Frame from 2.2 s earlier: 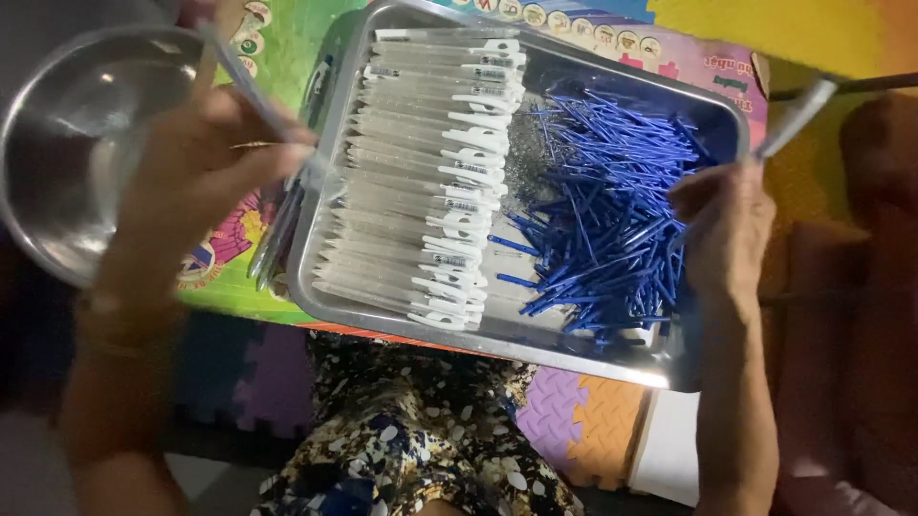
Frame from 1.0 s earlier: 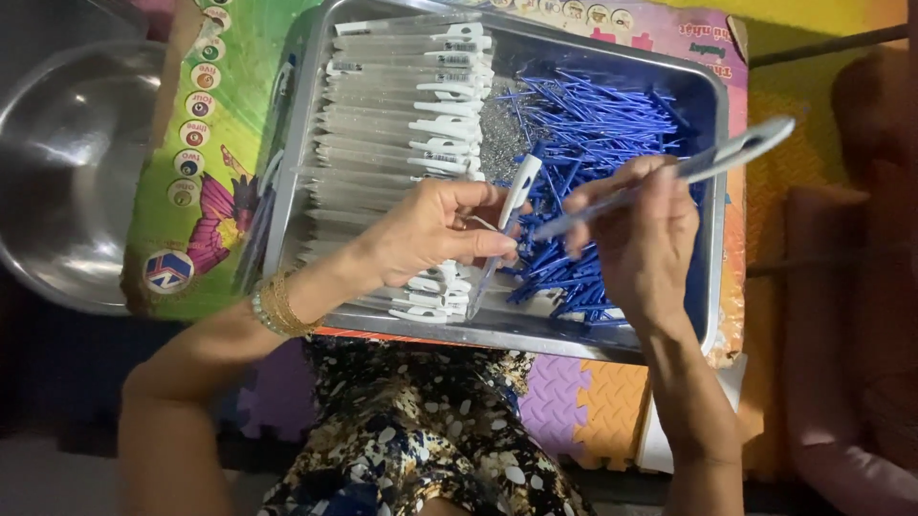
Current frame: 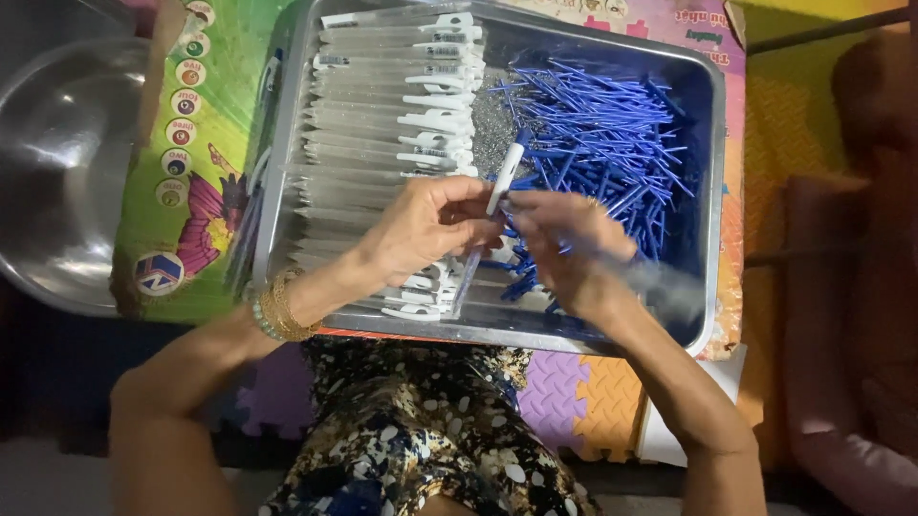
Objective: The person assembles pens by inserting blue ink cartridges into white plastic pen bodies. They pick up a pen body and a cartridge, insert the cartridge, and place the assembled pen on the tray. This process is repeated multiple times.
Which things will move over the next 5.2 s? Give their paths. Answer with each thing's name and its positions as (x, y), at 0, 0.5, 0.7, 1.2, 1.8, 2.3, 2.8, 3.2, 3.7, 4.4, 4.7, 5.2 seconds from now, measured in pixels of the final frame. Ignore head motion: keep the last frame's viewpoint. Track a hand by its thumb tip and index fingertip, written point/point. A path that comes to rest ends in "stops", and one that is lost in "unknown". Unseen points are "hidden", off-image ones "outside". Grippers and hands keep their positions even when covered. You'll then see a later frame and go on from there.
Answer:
white and clear pen with blue button: (610, 261) (691, 126) (643, 127) (608, 152) (618, 185) (605, 180) (583, 218) (580, 225) (724, 171) (611, 169) (610, 175) (652, 180)
clear pen body with white clip: (486, 229) (500, 238) (506, 255) (497, 262) (489, 268) (490, 254) (482, 259) (476, 260) (451, 251) (516, 127) (499, 123) (416, 110)
left hand: (504, 237)/(511, 203) (516, 250)/(537, 208) (521, 267)/(551, 211) (512, 270)/(546, 216) (503, 278)/(545, 231) (504, 265)/(540, 225) (491, 268)/(522, 238) (492, 262)/(525, 237) (469, 257)/(494, 219) (537, 183)/(512, 184) (536, 188)/(507, 181) (412, 99)/(367, 130)
right hand: (520, 218)/(531, 206) (624, 148)/(596, 111) (583, 171)/(562, 169) (569, 181)/(551, 188) (564, 210)/(554, 207) (560, 198)/(555, 207) (563, 211)/(562, 209) (550, 227)/(560, 243) (684, 181)/(678, 211) (587, 165)/(567, 184) (581, 174)/(577, 202) (607, 172)/(596, 185)

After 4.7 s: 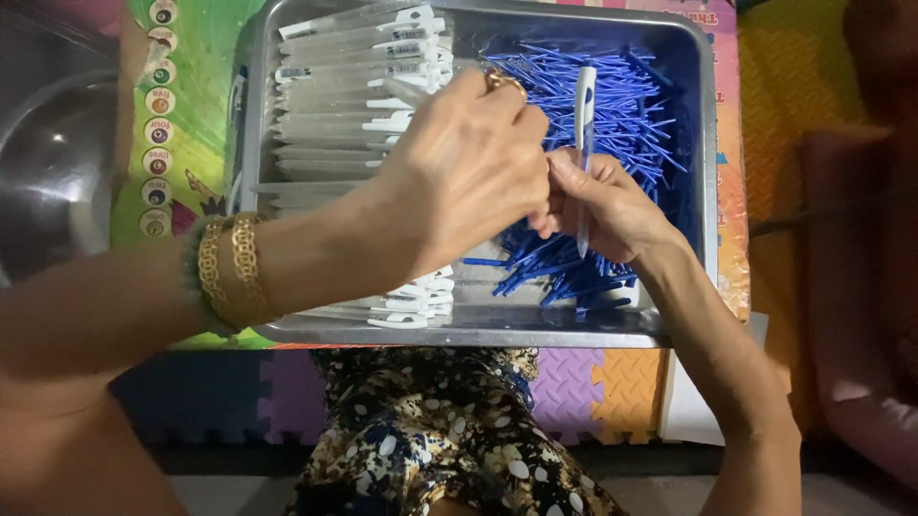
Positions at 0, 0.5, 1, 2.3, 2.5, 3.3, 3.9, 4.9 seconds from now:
white and clear pen with blue button: (584, 162) (632, 162) (626, 161) (657, 126) (651, 129) (650, 136) (655, 146) (514, 164)
clear pen body with white clip: (459, 122) (365, 120) (343, 143) hidden hidden hidden hidden hidden
clear pen body with white clip: hidden hidden hidden hidden hidden (226, 240) (218, 255) (416, 230)
left hand: (506, 185)/(474, 181) (361, 108)/(315, 147) (361, 149)/(369, 135) (222, 54)/(220, 7) (218, 189)/(196, 203) (214, 169)/(196, 210) (235, 244)/(222, 189) (444, 237)/(453, 186)
right hand: (554, 164)/(553, 194) (584, 158)/(575, 172) (581, 168)/(570, 174) (630, 120)/(640, 99) (627, 126)/(631, 107) (624, 130)/(622, 112) (623, 133)/(616, 123) (452, 171)/(450, 195)

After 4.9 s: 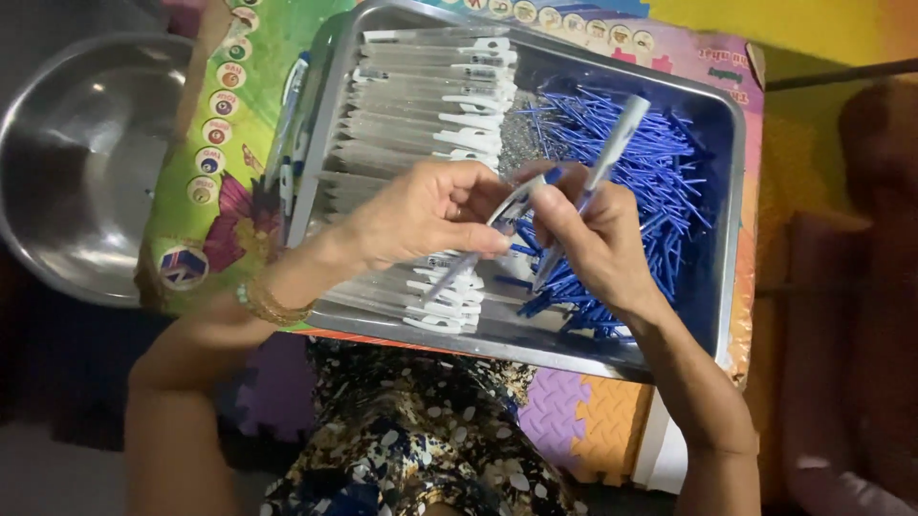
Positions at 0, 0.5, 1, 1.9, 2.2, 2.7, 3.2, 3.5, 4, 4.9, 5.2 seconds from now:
white and clear pen with blue button: (590, 192) (667, 199) (662, 218) (604, 305) (747, 244) (619, 150) (692, 205) (679, 187) (639, 178) (667, 190) (661, 197)
clear pen body with white clip: (488, 236) (495, 223) (499, 222) (504, 219) (507, 232) (504, 263) (492, 259) (521, 219) (496, 130) (411, 231) hidden
left hand: (509, 247)/(522, 203) (513, 247)/(526, 200) (518, 241)/(524, 197) (525, 232)/(518, 197) (531, 243)/(535, 210) (526, 275)/(558, 210) (509, 273)/(555, 202) (525, 195)/(552, 205) (503, 178)/(501, 165) (412, 250)/(421, 239) (467, 224)/(476, 196)
right hand: (532, 189)/(520, 210) (589, 189)/(601, 189) (536, 206)/(573, 203) (558, 202)/(572, 204) (625, 202)/(603, 195) (578, 157)/(567, 181) (660, 216)/(664, 232) (633, 188)/(601, 189) (587, 191)/(583, 207) (624, 178)/(610, 186) (616, 185)/(602, 195)

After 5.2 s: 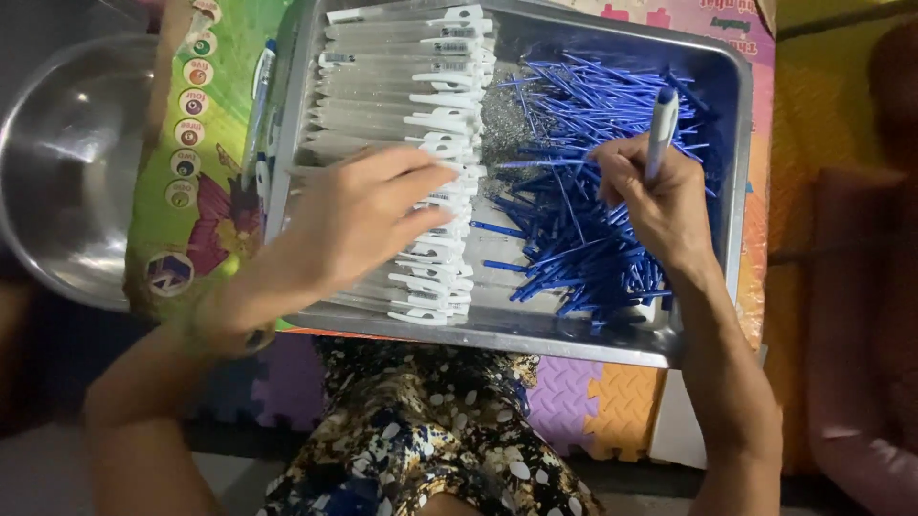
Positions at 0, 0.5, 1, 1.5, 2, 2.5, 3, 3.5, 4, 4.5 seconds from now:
white and clear pen with blue button: (654, 169) (718, 140) (713, 136) (715, 146) (715, 149) (739, 150) (776, 147) (719, 205) (665, 218) (660, 217)
clear pen body with white clip: (258, 106) (258, 106) (258, 106) (258, 106) (258, 106) (254, 104) (254, 101) (386, 118) (500, 184) (505, 194)
left hand: (445, 212)/(452, 182) (487, 139)/(485, 145) (223, 132)/(219, 121) (264, 201)/(270, 134) (249, 186)/(290, 149) (265, 110)/(246, 85) (277, 103)/(264, 86) (393, 136)/(410, 128) (510, 203)/(524, 168) (522, 208)/(540, 173)
right hand: (604, 159)/(590, 171) (682, 129)/(669, 137) (686, 134)/(686, 104) (687, 136)/(675, 123) (688, 135)/(674, 127) (716, 135)/(693, 128) (734, 128)/(697, 150) (628, 170)/(625, 171) (559, 178)/(577, 181) (555, 179)/(572, 183)

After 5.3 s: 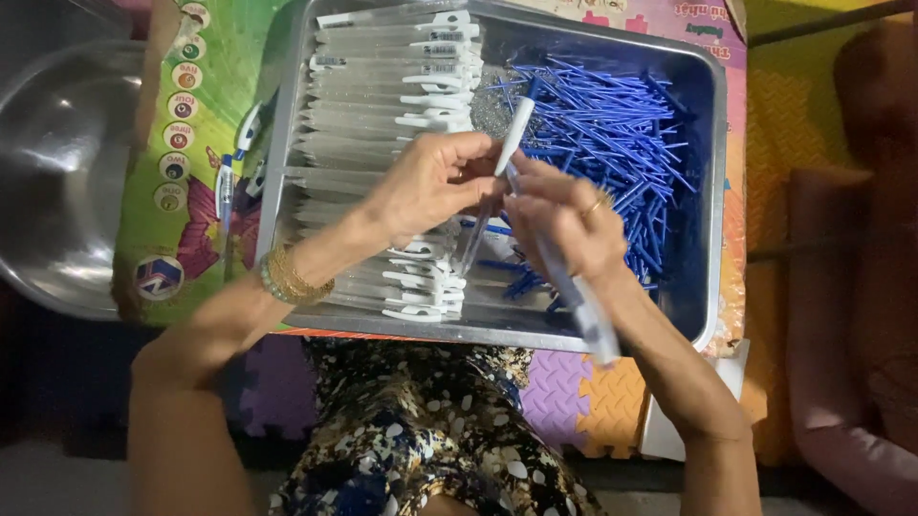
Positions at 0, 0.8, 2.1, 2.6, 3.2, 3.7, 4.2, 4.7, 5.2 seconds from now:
white and clear pen with blue button: (559, 269) (689, 76) (730, 109) (645, 158) (709, 129) (741, 94) (734, 104) (760, 123) (649, 151)
clear pen body with white clip: (493, 189) (492, 248) (436, 135) (407, 124) hidden hidden hidden hidden hidden
clear pen body with white clip: (225, 218) (225, 218) (225, 218) (225, 218) (225, 218) (221, 236) (225, 236) (233, 131) (470, 181)
left hand: (511, 196)/(519, 173) (507, 258)/(557, 179) (442, 114)/(471, 115) (398, 118)/(410, 109) (386, 273)/(398, 255) (237, 179)/(220, 153) (241, 224)/(226, 182) (254, 146)/(244, 163) (483, 176)/(512, 125)
right hand: (512, 207)/(515, 209) (666, 72)/(635, 106) (689, 91)/(662, 103) (608, 134)/(595, 138) (667, 110)/(641, 106) (711, 81)/(719, 50) (707, 89)/(699, 71) (778, 101)/(693, 115) (561, 138)/(587, 134)

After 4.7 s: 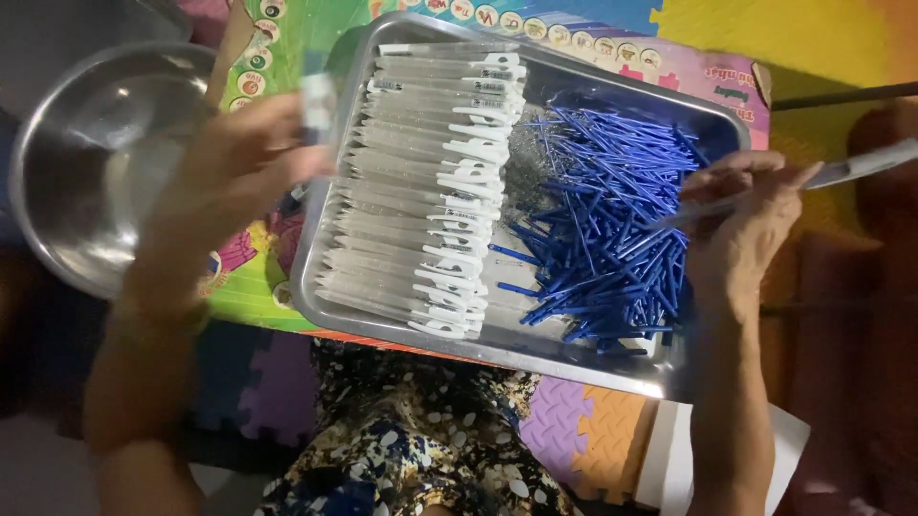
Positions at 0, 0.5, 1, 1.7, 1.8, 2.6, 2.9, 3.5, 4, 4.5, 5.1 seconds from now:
white and clear pen with blue button: (786, 186) (683, 200) (673, 208) (652, 242) (663, 214) (660, 165) (703, 141) (717, 235) (630, 198) (644, 203) (685, 202)
clear pen body with white clip: (311, 143) (515, 210) (520, 215) (524, 212) (524, 214) (535, 240) (534, 270) (521, 235) (540, 178) (540, 152) (477, 141)
thin blue ink cartridge: hidden hidden hidden hidden hidden hidden hidden hidden hidden (595, 205) (601, 185)
left hand: (321, 158)/(311, 171) (523, 206)/(553, 163) (534, 222)/(558, 188) (538, 219)/(548, 188) (533, 218)/(547, 189) (544, 253)/(581, 206) (541, 284)/(592, 196) (521, 238)/(551, 218) (565, 189)/(560, 205) (534, 180)/(539, 177) (472, 156)/(483, 141)
right hand: (805, 169)/(723, 172) (602, 180)/(625, 179) (578, 186)/(603, 189) (560, 196)/(580, 202) (571, 189)/(587, 197) (614, 176)/(595, 169) (678, 140)/(646, 170) (677, 217)/(676, 204) (599, 196)/(569, 201) (601, 208)/(594, 220) (638, 197)/(624, 197)

